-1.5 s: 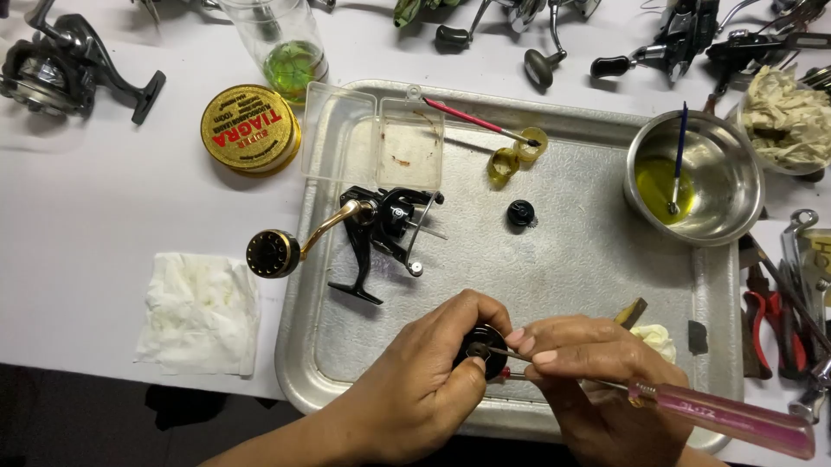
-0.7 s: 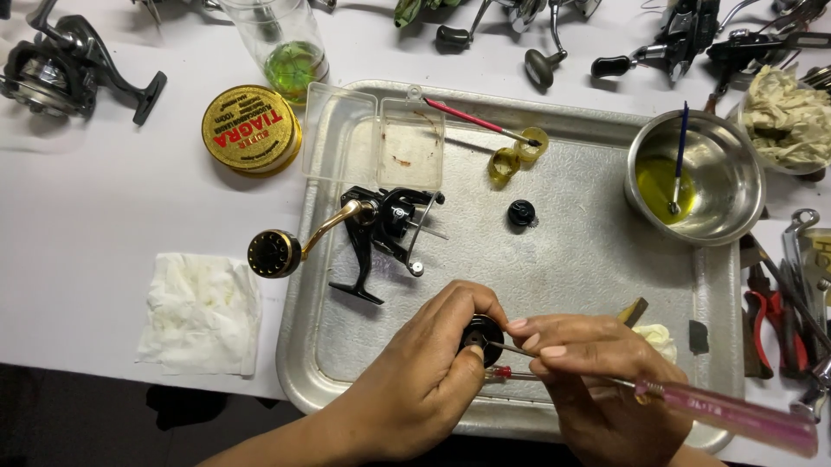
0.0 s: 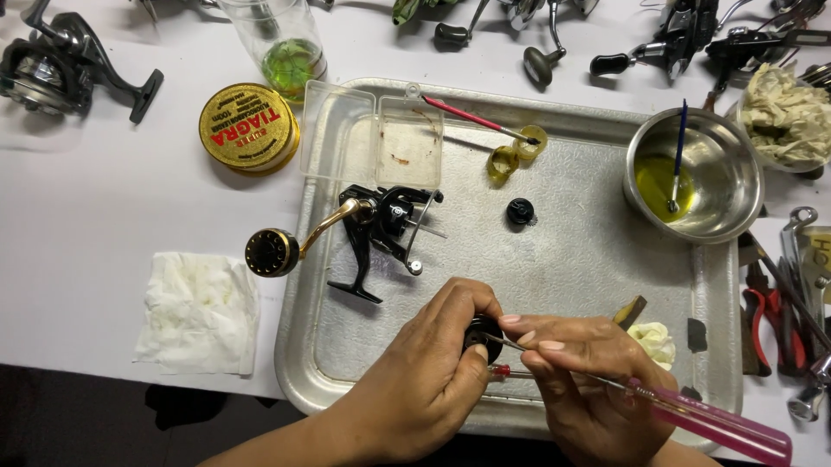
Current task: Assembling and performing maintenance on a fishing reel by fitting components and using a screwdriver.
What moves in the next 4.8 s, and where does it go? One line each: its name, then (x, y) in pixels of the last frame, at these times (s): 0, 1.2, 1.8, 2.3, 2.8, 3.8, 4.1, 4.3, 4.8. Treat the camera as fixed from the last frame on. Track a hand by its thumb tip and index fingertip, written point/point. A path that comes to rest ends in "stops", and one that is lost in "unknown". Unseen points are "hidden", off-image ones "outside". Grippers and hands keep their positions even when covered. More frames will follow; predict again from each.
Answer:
black and gold reel spool: (484, 337) (484, 339) (488, 341) (488, 342) (485, 345) (484, 343) (487, 346) (488, 347) (495, 361)
pink-handled screwdriver: (639, 390) (629, 385) (627, 360) (618, 378) (601, 399) (629, 374) (639, 384) (645, 397) (668, 398)
left hand: (478, 349)/(498, 324) (470, 354)/(492, 327) (473, 355)/(495, 332) (474, 357)/(493, 333) (471, 357)/(489, 337) (474, 357)/(499, 325) (474, 357)/(501, 322) (479, 360)/(503, 327) (479, 374)/(517, 336)
right hand: (529, 352)/(543, 351) (524, 364)/(536, 357) (533, 361)/(542, 350) (530, 364)/(539, 362) (510, 374)/(526, 375) (527, 363)/(544, 346) (527, 367)/(546, 354) (533, 367)/(555, 362) (549, 377)/(567, 374)

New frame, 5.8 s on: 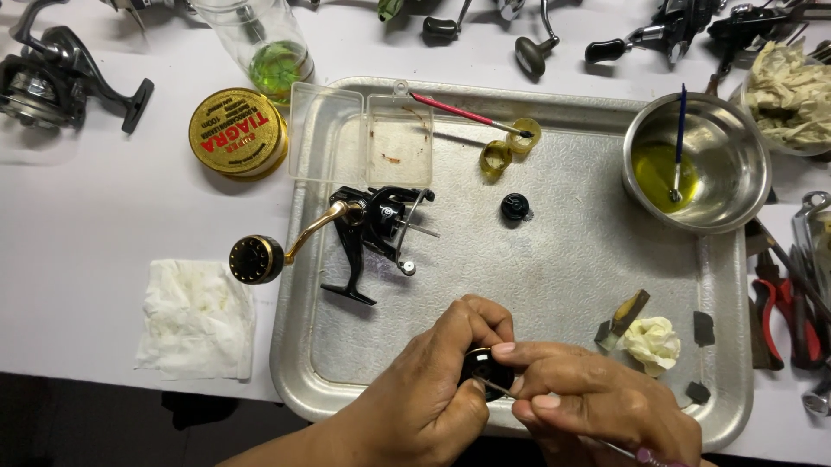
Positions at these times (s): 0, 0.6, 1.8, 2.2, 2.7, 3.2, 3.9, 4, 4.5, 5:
black and gold reel spool: (487, 371) (487, 367) (482, 357) (480, 355) (479, 351) (480, 351) (486, 359) stops
pink-handled screwdriver: (630, 453) (633, 445) (654, 378) (652, 374) (643, 371) (628, 387) (648, 382) (650, 383) (655, 392) (643, 413)
left hand: (468, 387)/(494, 353) (462, 385)/(485, 350) (464, 366)/(487, 340) (467, 358)/(495, 336) (467, 353)/(492, 338) (466, 355)/(489, 331) (473, 365)/(492, 340) (473, 365)/(492, 340) (472, 387)/(491, 340) (477, 378)/(496, 343)
right hand: (520, 413)/(536, 406) (526, 403)/(531, 396) (538, 364)/(556, 357) (537, 361)/(553, 355) (531, 366)/(554, 358) (514, 371)/(524, 366) (533, 363)/(548, 355) (533, 365)/(550, 357) (534, 374)/(550, 368) (529, 386)/(545, 383)

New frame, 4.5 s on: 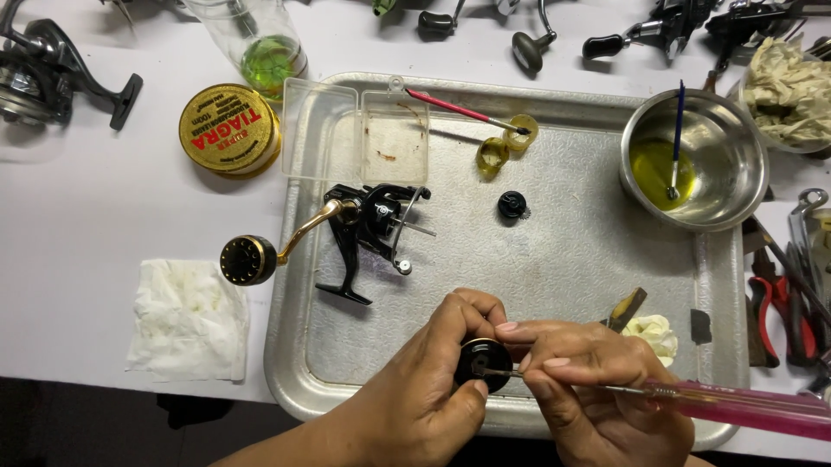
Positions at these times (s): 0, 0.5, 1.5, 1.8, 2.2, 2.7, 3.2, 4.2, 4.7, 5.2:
pink-handled screwdriver: (657, 394) (645, 415) (658, 423) (645, 435) (649, 448) (632, 446) (672, 430) (663, 406) (663, 414) (698, 395)
left hand: (471, 388)/(490, 340) (477, 380)/(495, 344) (487, 370)/(491, 337) (488, 366)/(491, 339) (491, 364)/(494, 340) (490, 358)/(495, 335) (495, 377)/(498, 335) (494, 383)/(501, 345) (497, 385)/(503, 354) (519, 415)/(507, 344)
right hand: (534, 375)/(551, 370) (529, 388)/(545, 385) (539, 379)/(547, 377) (534, 394)/(545, 386) (547, 397)/(560, 394) (521, 385)/(538, 393) (557, 386)/(561, 380) (548, 381)/(564, 375) (541, 383)/(557, 378) (573, 372)/(598, 368)

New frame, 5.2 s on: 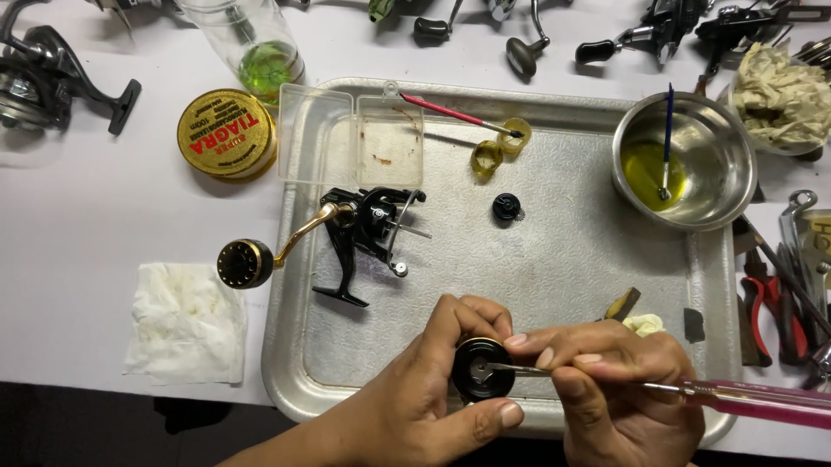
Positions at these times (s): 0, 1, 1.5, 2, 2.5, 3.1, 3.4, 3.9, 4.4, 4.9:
black and gold reel spool: (483, 368) (491, 376) (478, 371) (483, 362) (488, 367) (492, 375) (489, 378) (471, 390) (461, 356) (463, 358)
pink-handled screwdriver: (683, 390) (682, 389) (706, 397) (711, 398) (711, 399) (552, 411) (597, 448) (486, 402) (555, 439) (561, 442)
left hand: (510, 412)/(499, 343) (509, 430)/(503, 361) (534, 423)/(488, 348) (510, 389)/(488, 324) (532, 399)/(490, 330) (533, 399)/(486, 344) (524, 405)/(494, 346) (469, 330)/(470, 347) (462, 316)/(469, 320) (463, 315)/(469, 319)
right hand: (563, 370)/(586, 366) (562, 367)/(585, 365) (595, 360)/(615, 361) (601, 362)/(610, 365) (602, 365)/(610, 365) (559, 462)/(557, 420) (538, 444)/(541, 418) (486, 433)/(501, 430) (478, 387)/(498, 395) (480, 392)/(498, 392)

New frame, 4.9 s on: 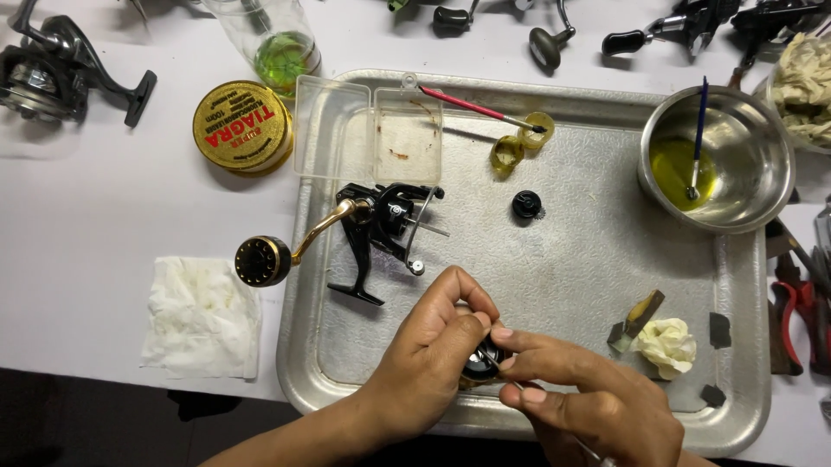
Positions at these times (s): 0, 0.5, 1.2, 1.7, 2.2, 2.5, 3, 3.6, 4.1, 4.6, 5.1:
black and gold reel spool: (483, 359) (481, 361) (489, 370) (493, 361) (497, 358) (503, 358) (498, 351) (497, 350) (496, 351) (493, 353) (492, 357)
pink-handled screwdriver: (590, 451) (504, 394) (660, 443) (655, 431) (649, 420) (615, 453) (634, 419) (618, 447) (652, 410) (633, 450) (656, 434)
right hand: (503, 396)/(522, 398) (495, 411)/(505, 402) (556, 409)/(555, 397) (553, 401)/(557, 381) (536, 368)/(559, 377) (527, 390)/(553, 398) (520, 365)/(545, 375) (517, 373)/(545, 391) (534, 364)/(562, 371) (525, 377)/(553, 396) (543, 368)/(565, 373)

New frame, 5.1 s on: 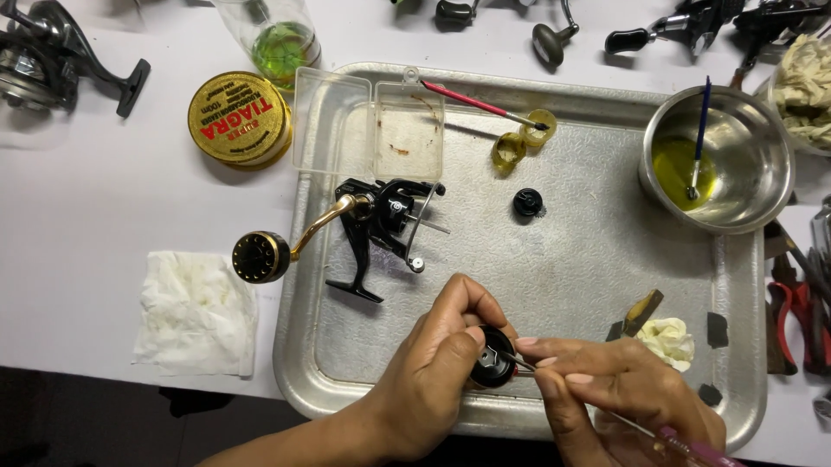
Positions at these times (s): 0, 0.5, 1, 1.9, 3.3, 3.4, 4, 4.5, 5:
black and gold reel spool: (491, 358) (483, 365) (486, 372) (490, 376) (488, 379) (490, 380) (482, 337) (496, 358) (515, 372)
pink-handled screwdriver: (657, 437) (661, 417) (528, 396) (525, 395) (676, 454) (661, 453) (647, 282) (535, 320) (520, 311)
left hand: (481, 331)/(498, 325) (476, 330)/(497, 331) (489, 327)/(500, 334) (493, 329)/(501, 338) (480, 351)/(497, 342) (480, 354)/(495, 341) (496, 370)/(476, 308) (507, 363)/(480, 326) (564, 401)/(494, 335)
right hand: (542, 370)/(565, 375) (540, 375)/(560, 380) (512, 408)/(529, 405) (517, 410)/(532, 408) (554, 428)/(569, 415) (540, 425)/(557, 413) (612, 349)/(609, 311) (617, 337)/(593, 330) (544, 420)/(514, 351)

